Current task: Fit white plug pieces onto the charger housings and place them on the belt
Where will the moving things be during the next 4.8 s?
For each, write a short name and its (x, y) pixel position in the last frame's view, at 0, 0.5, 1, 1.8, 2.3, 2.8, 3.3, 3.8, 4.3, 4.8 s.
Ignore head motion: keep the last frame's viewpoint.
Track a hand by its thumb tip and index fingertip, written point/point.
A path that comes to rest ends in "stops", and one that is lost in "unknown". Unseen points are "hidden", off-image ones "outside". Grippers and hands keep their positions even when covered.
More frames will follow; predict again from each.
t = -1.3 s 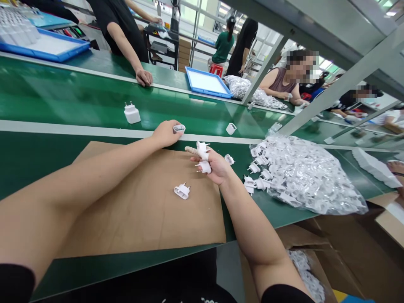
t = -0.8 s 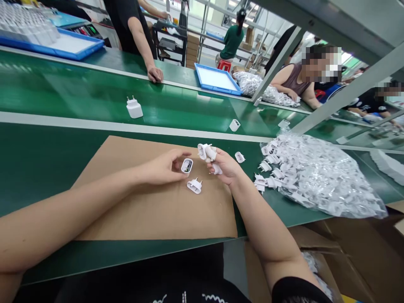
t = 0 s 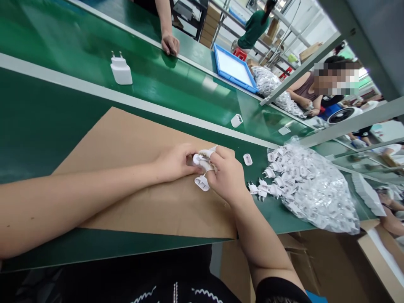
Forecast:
white charger housing: (195, 160) (194, 160) (200, 163) (146, 83) (146, 83) (146, 83) (146, 83) (146, 83) (146, 83) hidden
white charger housing: (237, 121) (237, 121) (237, 121) (237, 121) (205, 119) (201, 159) (199, 160) (205, 162) (207, 103) (229, 100)
white plug piece: (202, 183) (202, 183) (202, 183) (191, 174) (226, 150) (215, 153) (204, 158) (205, 159) hidden hidden
white plug piece: (247, 159) (247, 159) (247, 159) (247, 159) (247, 159) (247, 159) (247, 159) (247, 159) (244, 154) (207, 160)
left hand: (205, 170)/(196, 164) (204, 170)/(195, 164) (202, 169)/(192, 164) (209, 110)/(216, 82) (213, 127)/(207, 121) (206, 169)/(203, 160) (206, 169)/(198, 163) (206, 168)/(193, 166) (198, 105)/(184, 103) (227, 109)/(226, 96)
right hand: (210, 167)/(201, 161) (212, 167)/(204, 165) (207, 164)/(205, 149) (188, 186)/(186, 173) (223, 149)/(221, 143) (214, 155)/(213, 148) (215, 164)/(205, 164) (207, 163)/(202, 149) (247, 158)/(247, 153) (211, 164)/(206, 163)

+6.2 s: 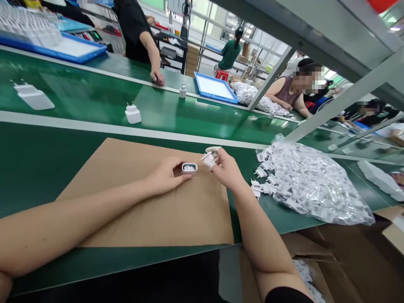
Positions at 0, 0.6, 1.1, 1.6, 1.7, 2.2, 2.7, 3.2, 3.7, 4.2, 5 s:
white charger housing: (189, 168) (191, 169) (190, 169) (190, 168) (189, 169) (173, 116) (207, 78) stops
white plug piece: (208, 160) (191, 165) (191, 167) (194, 166) (190, 165) hidden hidden hidden hidden hidden hidden
left hand: (192, 175)/(189, 166) (193, 175)/(187, 174) (192, 175)/(191, 168) (190, 175)/(182, 174) (191, 170)/(183, 170) (178, 122)/(171, 121) unknown
right hand: (208, 163)/(205, 152) (201, 169)/(192, 165) (200, 171)/(195, 172) (198, 172)/(191, 168) (196, 168)/(193, 154) (189, 167)/(186, 156) (184, 173)/(179, 161) (183, 174)/(177, 169) (185, 172)/(179, 171) stops

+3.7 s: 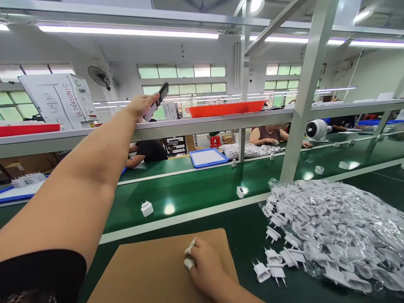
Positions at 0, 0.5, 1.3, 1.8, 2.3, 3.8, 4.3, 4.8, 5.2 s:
white charger housing: (241, 192) (241, 192) (241, 192) (241, 192) (241, 192) (241, 192) (241, 192) (174, 207) (192, 230)
black smartphone: (157, 100) (153, 90) (150, 89) (151, 91) (149, 89) hidden hidden hidden hidden
handful of white plug pieces: hidden hidden hidden hidden hidden (273, 266) (273, 266) (261, 245) (257, 232)
left hand: (160, 91)/(159, 104) (139, 76)/(162, 89) (133, 74)/(161, 86) (138, 76)/(159, 87) (134, 71)/(160, 87) unknown
right hand: (191, 263)/(185, 262) (191, 262)/(184, 264) (191, 262)/(184, 264) (192, 262)/(185, 264) (192, 262)/(185, 264) (190, 264)/(187, 261) (214, 261)/(226, 228) (261, 248)/(266, 235) (262, 235)/(265, 234)

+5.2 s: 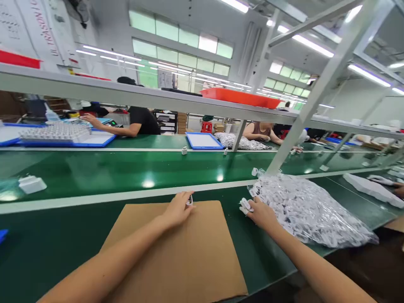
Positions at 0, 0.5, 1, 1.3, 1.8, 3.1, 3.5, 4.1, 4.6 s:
white charger housing: (190, 200) (185, 216) (184, 221) (183, 222) (188, 227) (184, 228) (189, 227) (190, 229) (181, 212)
handful of white plug pieces: (246, 205) (203, 205) (205, 208) (211, 203) (200, 213) (193, 221) (196, 222) (205, 221) (209, 210)
left hand: (191, 205)/(193, 192) (192, 221)/(186, 217) (192, 228)/(186, 219) (190, 225)/(187, 219) (194, 230)/(192, 225) (197, 230)/(194, 224) (197, 231)/(186, 225) (195, 227)/(194, 221) (185, 211)/(180, 207)
right hand: (247, 208)/(249, 207) (202, 207)/(208, 207) (210, 211)/(208, 208) (206, 203)/(206, 195) (203, 213)/(202, 208) (203, 223)/(203, 229) (203, 224)/(206, 228) (204, 221)/(194, 215) (212, 210)/(201, 203)

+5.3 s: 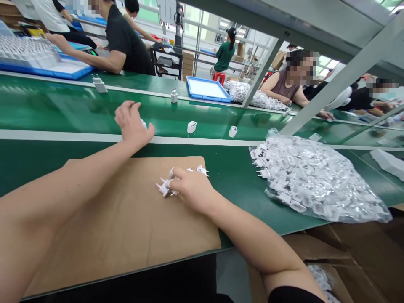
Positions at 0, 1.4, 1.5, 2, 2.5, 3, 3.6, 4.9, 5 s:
white charger housing: (191, 127) (159, 177) (159, 177) (153, 176) (152, 178) (159, 164) hidden (98, 128) (98, 128)
white charger housing: (233, 131) (233, 131) (233, 131) (233, 131) (233, 131) (233, 131) (233, 131) (174, 174) (175, 175)
handful of white plug pieces: (167, 187) (190, 164) (185, 168) (181, 173) (184, 174) (201, 165) (188, 180) (183, 171) (183, 173)
left hand: (155, 124)/(144, 107) (173, 182)/(171, 171) (174, 184)/(175, 173) (174, 183)/(173, 179) (173, 182)/(174, 168) (171, 168)/(169, 167) (164, 124)/(157, 108) (172, 184)/(174, 176) (175, 184)/(173, 180)
right hand: (180, 186)/(173, 191) (183, 164)/(185, 163) (177, 168)/(181, 165) (178, 174)/(171, 170) (189, 178)/(185, 183) (198, 165)/(190, 160) (199, 180)/(193, 184) (181, 170)/(177, 166) (181, 172)/(173, 168)

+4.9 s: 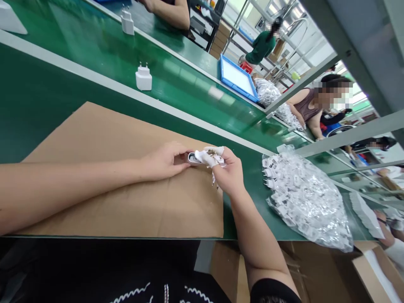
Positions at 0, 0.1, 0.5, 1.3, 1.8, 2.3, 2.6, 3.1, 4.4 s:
white charger housing: (193, 157) (194, 158) (196, 160) (198, 159) (193, 158) (194, 157) (193, 159) (195, 161) (171, 89)
handful of white plug pieces: (209, 158) (209, 160) (214, 159) (214, 166) (206, 162) (207, 159) (205, 160) (205, 161) (207, 170)
left hand: (194, 167)/(195, 160) (196, 169)/(193, 163) (195, 167)/(193, 163) (193, 164)/(205, 157) (194, 166)/(197, 160) (194, 165)/(198, 156) (195, 165)/(198, 155) (192, 165)/(195, 155) (220, 116)/(225, 102)
right hand: (207, 157)/(203, 151) (207, 159)/(199, 152) (209, 155)/(207, 151) (204, 160)/(204, 153) (206, 162)/(198, 154) (212, 166)/(200, 159) (213, 168)/(200, 159) (211, 167)/(204, 168) (212, 173)/(208, 172)

